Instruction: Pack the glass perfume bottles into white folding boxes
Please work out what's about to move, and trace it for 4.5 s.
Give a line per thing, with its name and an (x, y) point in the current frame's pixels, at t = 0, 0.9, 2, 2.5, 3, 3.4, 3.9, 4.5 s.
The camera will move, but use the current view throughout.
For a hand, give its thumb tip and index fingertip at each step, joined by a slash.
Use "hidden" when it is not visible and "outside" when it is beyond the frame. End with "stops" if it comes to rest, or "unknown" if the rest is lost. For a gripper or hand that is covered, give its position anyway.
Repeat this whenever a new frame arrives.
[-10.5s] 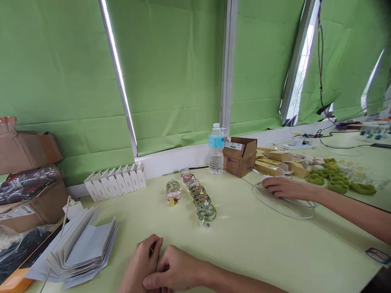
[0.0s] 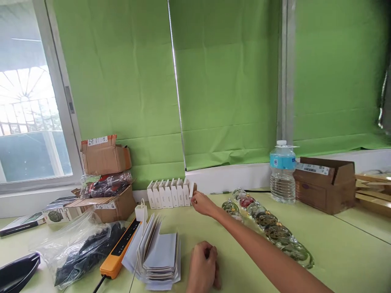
white folding box: (193, 192) (227, 235) (226, 244) (220, 244) stops
white cardboard insert: (161, 249) (161, 249) (161, 249) (161, 249) (161, 249) (161, 249) (161, 249) (164, 236)
left hand: (216, 246)/(216, 256) (229, 255)/(221, 245) (234, 262)/(223, 248) (224, 261)/(213, 245) (224, 264)/(216, 254) (198, 248)/(198, 233) (162, 241)/(161, 236) (161, 234)/(162, 230)
right hand: (191, 202)/(193, 206) (237, 271)/(223, 254) (256, 282)/(236, 248) (251, 282)/(235, 251) (251, 284)/(235, 257) (250, 279)/(236, 252) (248, 278)/(235, 256) (251, 280)/(236, 256)

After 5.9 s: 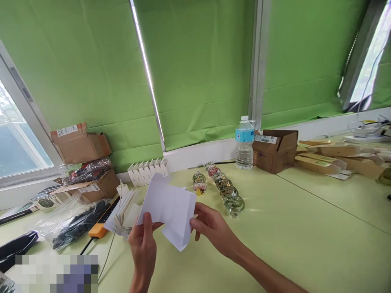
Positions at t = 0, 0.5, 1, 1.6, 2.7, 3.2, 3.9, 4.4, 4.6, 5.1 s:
white folding box: hidden hidden hidden hidden (182, 207) (197, 230) stops
white cardboard insert: (169, 208) (186, 212) (185, 212) (183, 212) (209, 180) (197, 196) (191, 201) (193, 205) stops
left hand: (149, 215)/(155, 213) (158, 217)/(168, 205) (174, 216)/(173, 203) (177, 217)/(171, 202) (180, 208)/(177, 197) (189, 222)/(188, 212) (188, 223)/(183, 214) stops
right hand: (191, 220)/(184, 208) (198, 209)/(188, 211) (198, 209)/(187, 213) (193, 217)/(187, 207) (218, 188)/(213, 181) (204, 203)/(201, 196) (201, 211)/(200, 200) (204, 206)/(200, 193) (206, 203)/(202, 188) (206, 204)/(200, 193)

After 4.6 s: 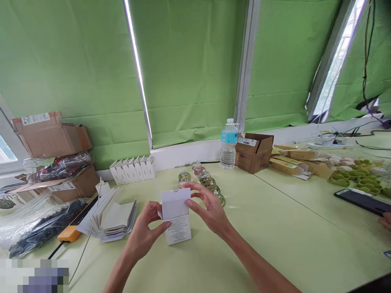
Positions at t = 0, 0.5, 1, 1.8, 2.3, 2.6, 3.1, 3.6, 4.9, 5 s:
white folding box: (178, 229) (178, 229) (178, 229) (177, 228) (177, 224) (171, 216) (157, 199) stops
white cardboard insert: (176, 203) (175, 206) (175, 211) (173, 212) (174, 210) (170, 204) (155, 189) stops
round glass perfume bottle: (184, 185) (184, 185) (184, 185) (184, 185) (184, 185) (184, 185) (184, 185) (182, 184) (183, 212) (184, 212)
gold bottle cap: (183, 191) (183, 191) (183, 191) (183, 191) (183, 191) (183, 191) (183, 191) hidden (189, 219) (188, 221)
left hand: (169, 221)/(163, 213) (170, 222)/(163, 214) (170, 222)/(162, 214) (169, 223)/(161, 213) (170, 227)/(164, 201) (166, 228)/(168, 215) (156, 211)/(154, 202) (155, 206)/(144, 193) (169, 219)/(169, 208) (172, 220)/(171, 208)
right hand: (189, 201)/(186, 186) (189, 202)/(183, 191) (186, 208)/(180, 203) (181, 217)/(178, 219) (190, 203)/(181, 196) (195, 192)/(188, 187) (182, 198)/(188, 180) (177, 184)/(189, 175) (180, 219)/(188, 200) (186, 212)/(190, 200)

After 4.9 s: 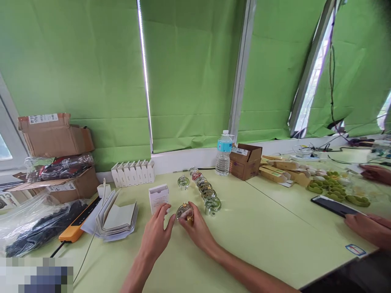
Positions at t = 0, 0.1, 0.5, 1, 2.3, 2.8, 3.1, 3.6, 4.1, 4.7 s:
left hand: (173, 217)/(173, 208) (176, 219)/(174, 209) (183, 218)/(183, 210) (180, 217)/(180, 210) stops
right hand: (181, 218)/(188, 202) (188, 213)/(190, 203) (191, 214)/(186, 212) (191, 224)/(188, 226) (182, 204)/(177, 201) (182, 204)/(179, 203) (181, 204)/(183, 207) (182, 205)/(182, 207) (184, 207)/(178, 200) (187, 206)/(181, 197)

